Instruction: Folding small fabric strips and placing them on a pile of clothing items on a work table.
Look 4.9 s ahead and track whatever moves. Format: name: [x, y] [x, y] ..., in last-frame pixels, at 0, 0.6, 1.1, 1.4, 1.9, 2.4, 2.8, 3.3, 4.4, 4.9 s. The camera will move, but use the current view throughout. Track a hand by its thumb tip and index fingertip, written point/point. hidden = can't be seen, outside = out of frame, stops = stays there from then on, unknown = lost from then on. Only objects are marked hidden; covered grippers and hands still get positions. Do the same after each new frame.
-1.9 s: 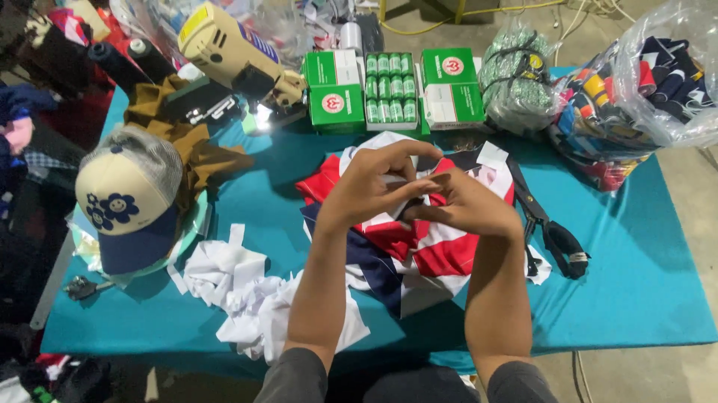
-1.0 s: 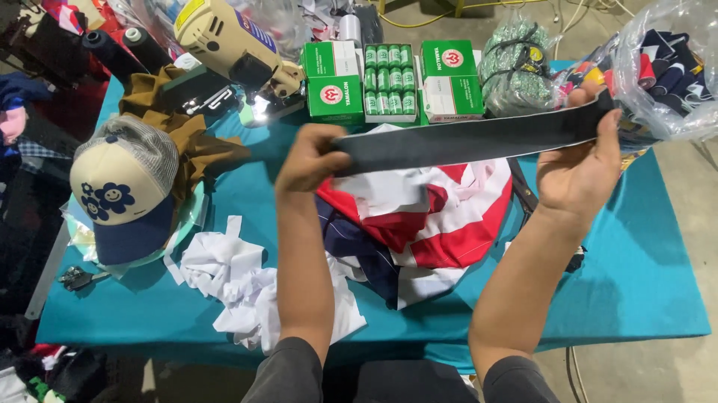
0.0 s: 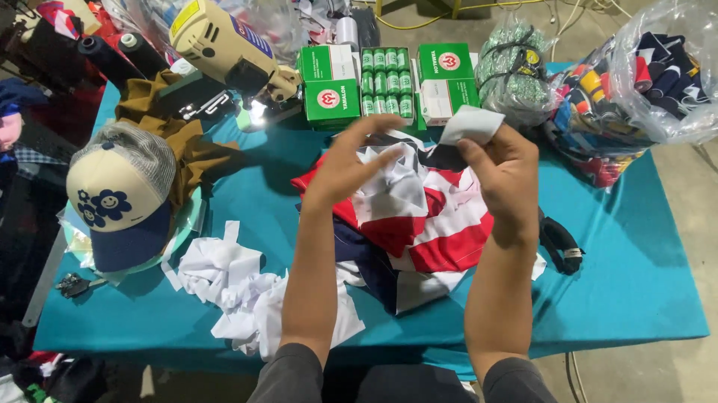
black and white fabric strip: [454, 143] [432, 133] [421, 166] [422, 170] [419, 170] [415, 168] [413, 171] [420, 162] [416, 177] [412, 179]
left hand: [403, 156]/[400, 118] [447, 152]/[445, 123] [423, 148]/[434, 130] [417, 144]/[427, 131] [424, 152]/[428, 135] [418, 147]/[420, 137] [417, 147]/[423, 133] [422, 147]/[428, 133] [423, 157]/[432, 135] [414, 152]/[425, 143]
right hand: [459, 140]/[460, 121] [433, 137]/[437, 128] [437, 151]/[436, 135] [443, 145]/[438, 137] [444, 144]/[436, 133] [439, 142]/[437, 141] [432, 146]/[430, 143] [434, 147]/[432, 140] [433, 157]/[428, 145] [435, 150]/[423, 157]

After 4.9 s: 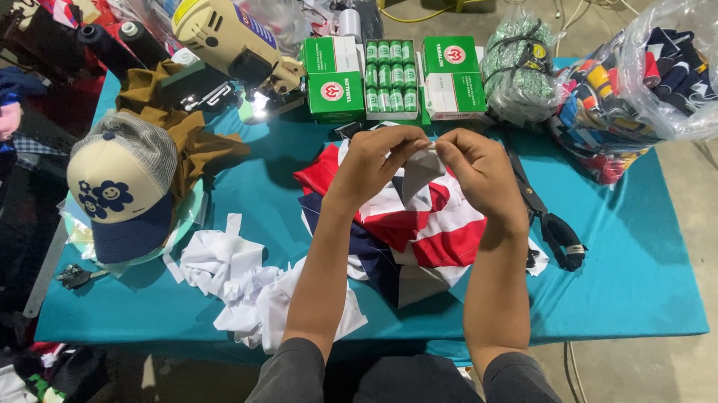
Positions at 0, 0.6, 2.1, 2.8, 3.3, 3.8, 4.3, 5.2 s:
right hand: [441, 142]/[428, 149] [441, 137]/[432, 138] [442, 134]/[435, 130] [441, 137]/[436, 127] [433, 135]/[431, 125] [434, 136]/[430, 132] [434, 139]/[432, 128] [448, 137]/[436, 133]

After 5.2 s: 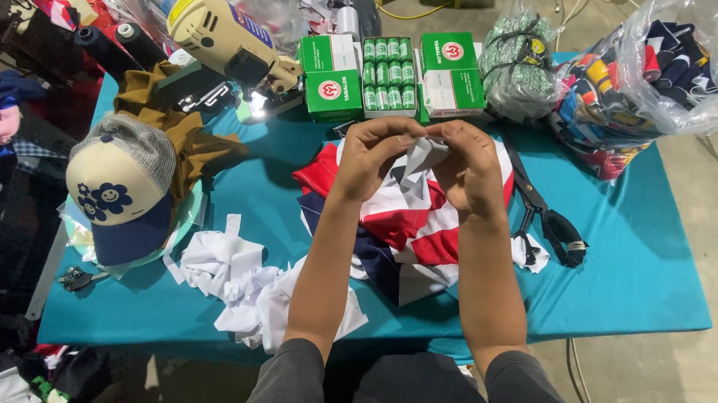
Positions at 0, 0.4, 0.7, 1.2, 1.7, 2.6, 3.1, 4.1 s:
black and white fabric strip: [420, 160] [416, 163] [413, 164] [412, 165] [405, 167] [417, 158] stops
right hand: [445, 134]/[434, 131] [432, 136]/[430, 120] [432, 143]/[429, 130] [437, 138]/[431, 127] [427, 136]/[421, 129] [436, 143]/[435, 132] stops

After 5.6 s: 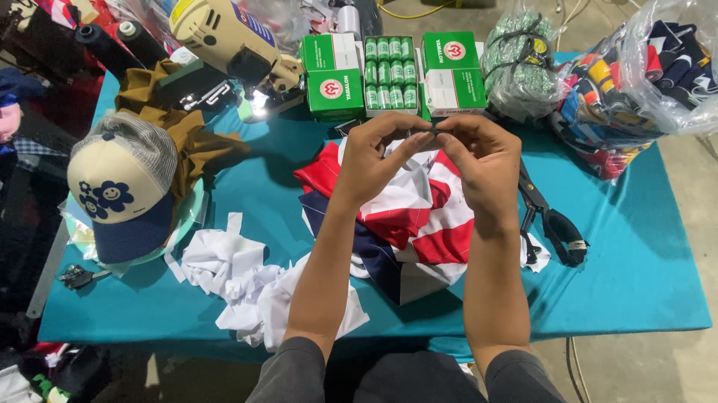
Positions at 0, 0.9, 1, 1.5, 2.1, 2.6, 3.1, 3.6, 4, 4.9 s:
black and white fabric strip: [430, 134] [437, 127] [441, 129] [429, 133] [507, 160] [472, 169] [510, 128] [455, 154] [441, 147] [392, 119]
left hand: [423, 138]/[429, 126] [424, 136]/[431, 122] [426, 136]/[434, 122] [424, 139]/[429, 127] [409, 162]/[419, 167] [441, 195]/[444, 197] [292, 95]/[300, 106] [443, 166]/[446, 147] [431, 150]/[435, 138] [213, 100]/[220, 96]
right hand: [442, 136]/[440, 123] [449, 132]/[454, 100] [448, 138]/[457, 82] [442, 131]/[431, 121] [627, 114]/[626, 112] [588, 119]/[590, 109] [708, 148]/[712, 139] [472, 152]/[469, 145] [435, 164]/[437, 141] [562, 160]/[546, 140]

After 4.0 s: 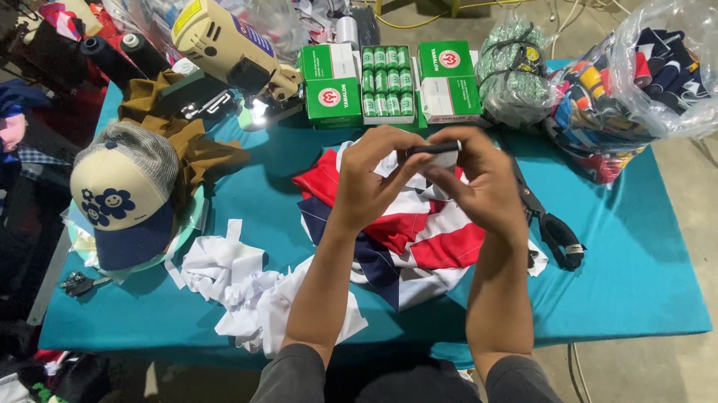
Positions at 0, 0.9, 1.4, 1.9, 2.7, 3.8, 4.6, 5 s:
black and white fabric strip: [435, 153] [388, 127] [406, 148] [424, 160] [421, 149] [421, 147] [427, 161] [423, 149]
left hand: [425, 157]/[429, 145] [214, 110]/[220, 106] [401, 149]/[404, 143] [430, 165]/[441, 150] [418, 152]/[422, 150] [416, 155]/[424, 141] [412, 149]/[428, 138] [417, 139]/[422, 132]
right hand: [430, 170]/[431, 147] [555, 166]/[540, 146] [464, 156]/[466, 119] [446, 163]/[449, 104] [433, 149]/[427, 137] [436, 146]/[430, 133] [444, 146]/[431, 138] [438, 141]/[431, 129]

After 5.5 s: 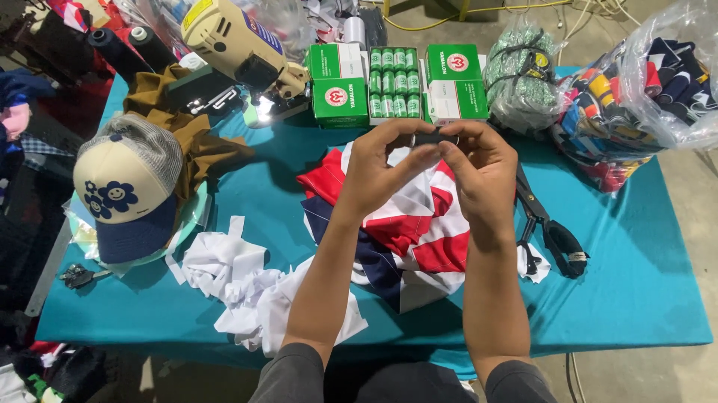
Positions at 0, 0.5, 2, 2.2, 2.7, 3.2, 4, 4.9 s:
left hand: [432, 148]/[434, 130] [426, 143]/[430, 126] [433, 140]/[444, 117] [429, 139]/[440, 119] [430, 144]/[441, 124] [435, 154]/[444, 123] [428, 147]/[429, 121] [435, 149]/[444, 129]
right hand: [446, 142]/[447, 128] [448, 139]/[445, 121] [457, 131]/[452, 110] [449, 135]/[450, 117] [457, 135]/[458, 99] [452, 140]/[451, 126] [445, 143]/[449, 124] [471, 141]/[465, 93]

